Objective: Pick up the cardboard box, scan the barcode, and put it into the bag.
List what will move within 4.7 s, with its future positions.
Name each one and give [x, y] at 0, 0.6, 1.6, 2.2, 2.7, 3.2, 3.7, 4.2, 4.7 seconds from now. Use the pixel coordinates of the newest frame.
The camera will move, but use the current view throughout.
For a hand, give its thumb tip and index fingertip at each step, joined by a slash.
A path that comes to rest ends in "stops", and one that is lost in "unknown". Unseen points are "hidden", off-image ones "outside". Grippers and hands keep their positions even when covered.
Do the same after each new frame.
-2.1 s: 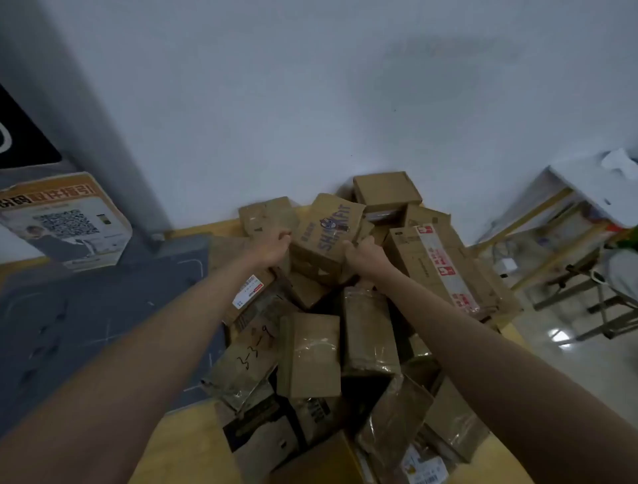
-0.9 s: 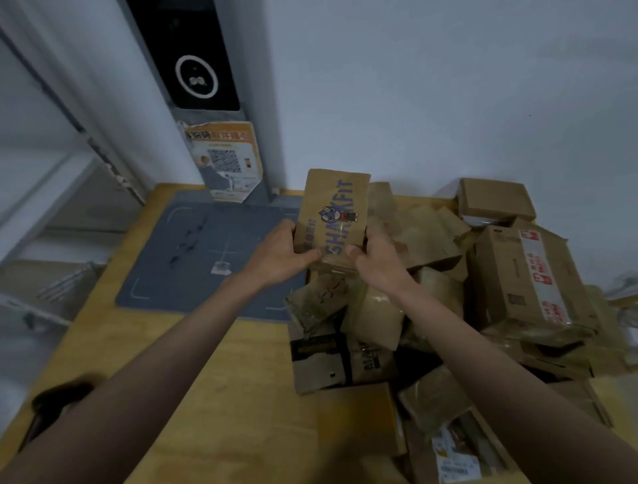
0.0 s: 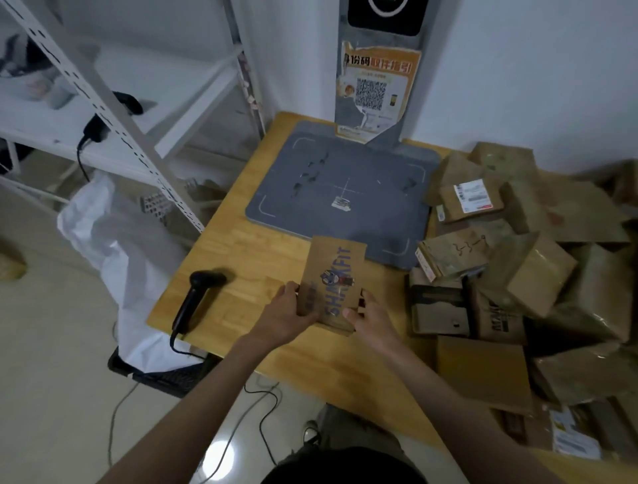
SHARKFIT printed cardboard box: [332, 281] [331, 292] [297, 273] [289, 267] [290, 268] [290, 268] [290, 268] [283, 260] [298, 272]
black handheld barcode scanner: [196, 295] [196, 295] [196, 295] [196, 295] [196, 295] [203, 288] [219, 288] [289, 271] [325, 277]
left hand: [319, 313]/[302, 292] [326, 322]/[307, 277] [304, 299]/[285, 260] [273, 283]/[272, 268] [236, 290]/[236, 281] [191, 311]/[191, 300] [219, 313]/[212, 294] [267, 286]/[264, 276] [307, 296]/[265, 259]
right hand: [345, 308]/[348, 293] [343, 322]/[352, 298] [297, 311]/[312, 285] [298, 298]/[303, 274] [309, 318]/[308, 304] [267, 340]/[260, 338] [206, 301]/[218, 293] [271, 279]/[270, 276] [307, 271]/[305, 275]

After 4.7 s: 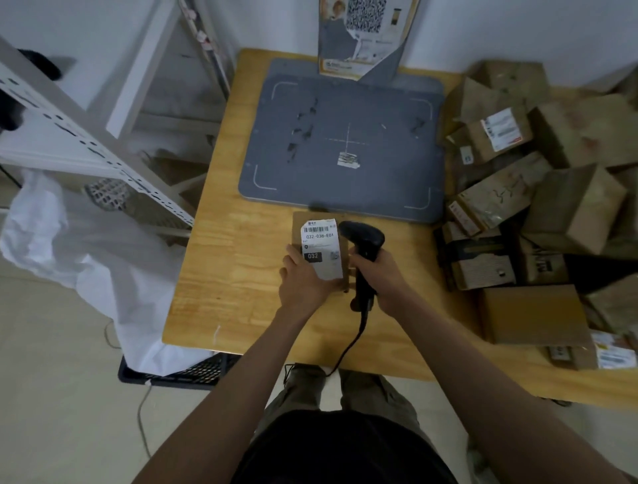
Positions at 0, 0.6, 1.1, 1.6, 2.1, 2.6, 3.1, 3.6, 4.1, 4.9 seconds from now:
SHARKFIT printed cardboard box: [320, 250] [318, 256] [302, 272] [299, 271] [307, 275] [353, 284] [424, 329] [528, 424] outside hidden
black handheld barcode scanner: [364, 254] [370, 266] [349, 271] [344, 287] [352, 299] [422, 308] [503, 367] outside outside outside
left hand: [349, 280]/[287, 246] [335, 296]/[287, 240] [290, 316]/[282, 241] [283, 316]/[283, 243] [287, 324]/[292, 248] [363, 343]/[338, 261] [460, 391]/[422, 325] outside/[541, 417] outside outside
right hand: [346, 254]/[343, 257] [361, 278]/[360, 271] [358, 279]/[346, 258] [354, 291]/[339, 275] [368, 301]/[347, 281] [407, 328]/[409, 315] [482, 383]/[485, 376] outside outside outside

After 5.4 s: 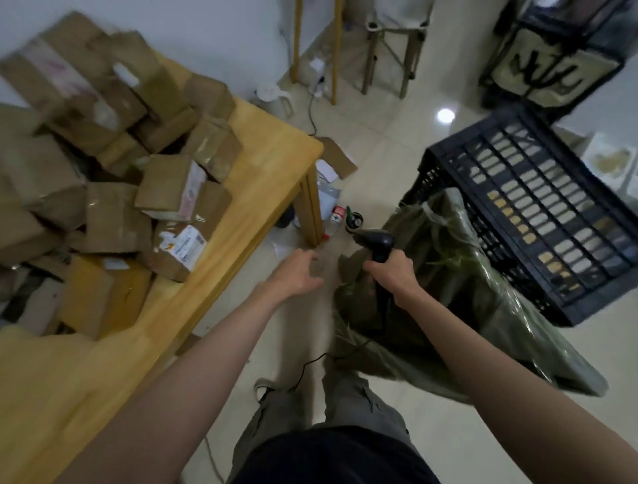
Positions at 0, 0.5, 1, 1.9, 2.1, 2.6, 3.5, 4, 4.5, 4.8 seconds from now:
black handheld barcode scanner: [379, 253] [267, 227] [141, 210] [106, 202] [100, 200] [11, 227] outside outside outside outside
small taped box with handwritten label: [118, 217] [118, 217] [118, 217] [102, 206] [93, 206] [15, 235] outside outside outside outside
left hand: [323, 279]/[316, 252] [195, 279]/[189, 261] [93, 266]/[79, 250] [95, 237]/[75, 213] [90, 240]/[68, 214] [13, 278]/outside outside outside outside outside
right hand: [365, 266]/[368, 264] [260, 243]/[260, 246] [130, 229]/[135, 226] [85, 219]/[97, 217] [78, 221]/[89, 216] outside outside outside outside outside

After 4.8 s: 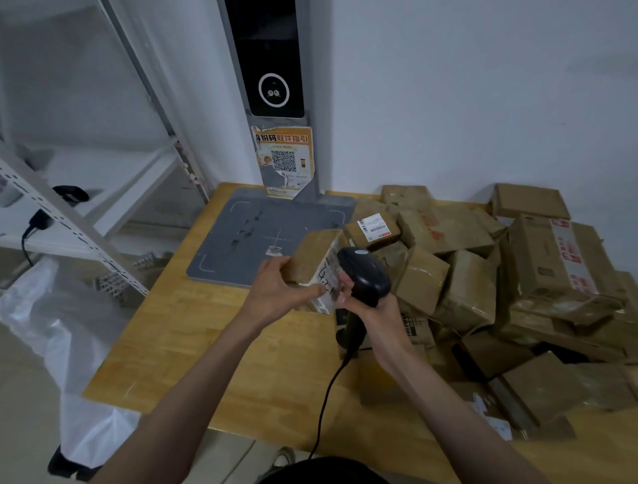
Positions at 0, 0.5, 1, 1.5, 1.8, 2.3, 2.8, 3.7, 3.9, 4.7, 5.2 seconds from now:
black handheld barcode scanner: [364, 286] [350, 287] [355, 297] [351, 299] [341, 306] [333, 308] [364, 384] outside outside outside outside
small taped box with handwritten label: [318, 267] [306, 278] [290, 276] [290, 280] [278, 288] [269, 296] [319, 361] outside outside hidden hidden
left hand: [329, 290]/[299, 264] [305, 313]/[301, 296] [296, 312]/[264, 265] [296, 314]/[262, 268] [285, 322]/[251, 276] [272, 333]/[242, 285] [301, 387]/[305, 333] outside outside outside outside
right hand: [336, 297]/[340, 276] [327, 299]/[328, 278] [333, 300]/[331, 307] [326, 303]/[329, 316] [317, 311]/[321, 324] [309, 316]/[308, 314] [336, 382]/[340, 367] outside outside outside outside

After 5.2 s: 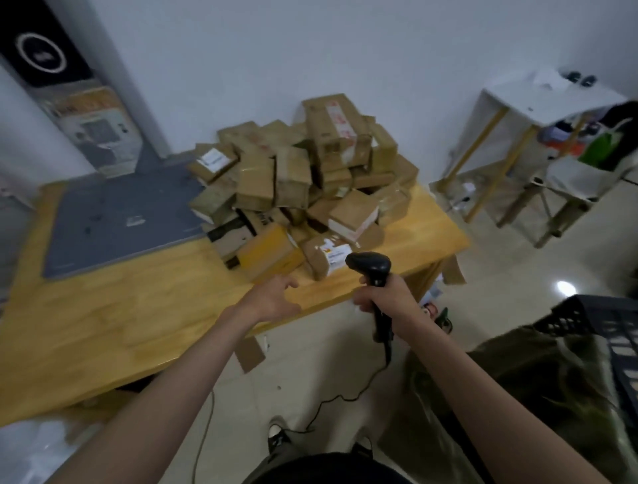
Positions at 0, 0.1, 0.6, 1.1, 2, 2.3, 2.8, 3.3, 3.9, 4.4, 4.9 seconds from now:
black handheld barcode scanner: [374, 276] [351, 269] [296, 238] [292, 222] [266, 250] [270, 241] [272, 265] [272, 270] [229, 243] [199, 246] [186, 256]
yellow-taped cardboard box: [269, 254] [269, 254] [272, 255] [277, 259] [252, 305] [244, 291] [251, 302] [254, 306] [232, 279] [213, 274] [204, 275]
left hand: [302, 307]/[299, 284] [280, 305]/[277, 282] [234, 288]/[229, 274] [251, 259]/[240, 256] [213, 275]/[193, 282] [211, 268]/[188, 269] [218, 286]/[204, 282] [224, 310]/[204, 273] [199, 289]/[189, 244] [174, 286]/[164, 232] [159, 298]/[147, 238]
right hand: [356, 296]/[359, 287] [334, 287]/[337, 280] [282, 247]/[283, 249] [280, 229]/[285, 229] [255, 260]/[255, 259] [255, 251]/[258, 250] [261, 276]/[262, 274] [268, 286]/[266, 276] [235, 258]/[235, 250] [204, 258]/[208, 248] [190, 268]/[194, 257]

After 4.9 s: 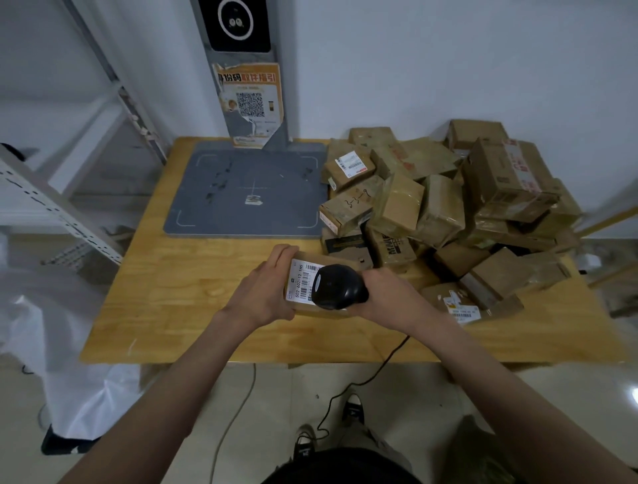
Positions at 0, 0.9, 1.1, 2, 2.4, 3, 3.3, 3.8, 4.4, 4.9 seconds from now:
black handheld barcode scanner: [340, 287] [563, 457] outside outside outside [508, 298] [470, 234] [432, 206] [426, 209] [377, 157]
yellow-taped cardboard box: [311, 283] [487, 411] [564, 482] hidden hidden hidden hidden hidden hidden hidden
plain clear-taped cardboard box: [398, 205] [398, 205] [398, 205] [398, 205] [398, 205] [398, 205] [398, 205] [396, 204] [390, 201] [328, 156]
left hand: [293, 316]/[298, 249] [453, 423]/[453, 351] [519, 472]/[526, 413] outside [555, 458]/[556, 414] [406, 317]/[401, 284] [383, 263]/[378, 239] [396, 224]/[386, 207] [403, 223]/[389, 199] [351, 168]/[319, 171]
right hand: [342, 304]/[347, 291] [532, 443]/[543, 438] outside outside outside [487, 319]/[492, 313] [454, 256]/[453, 247] [417, 217]/[418, 212] [409, 221]/[409, 215] [356, 174]/[353, 162]

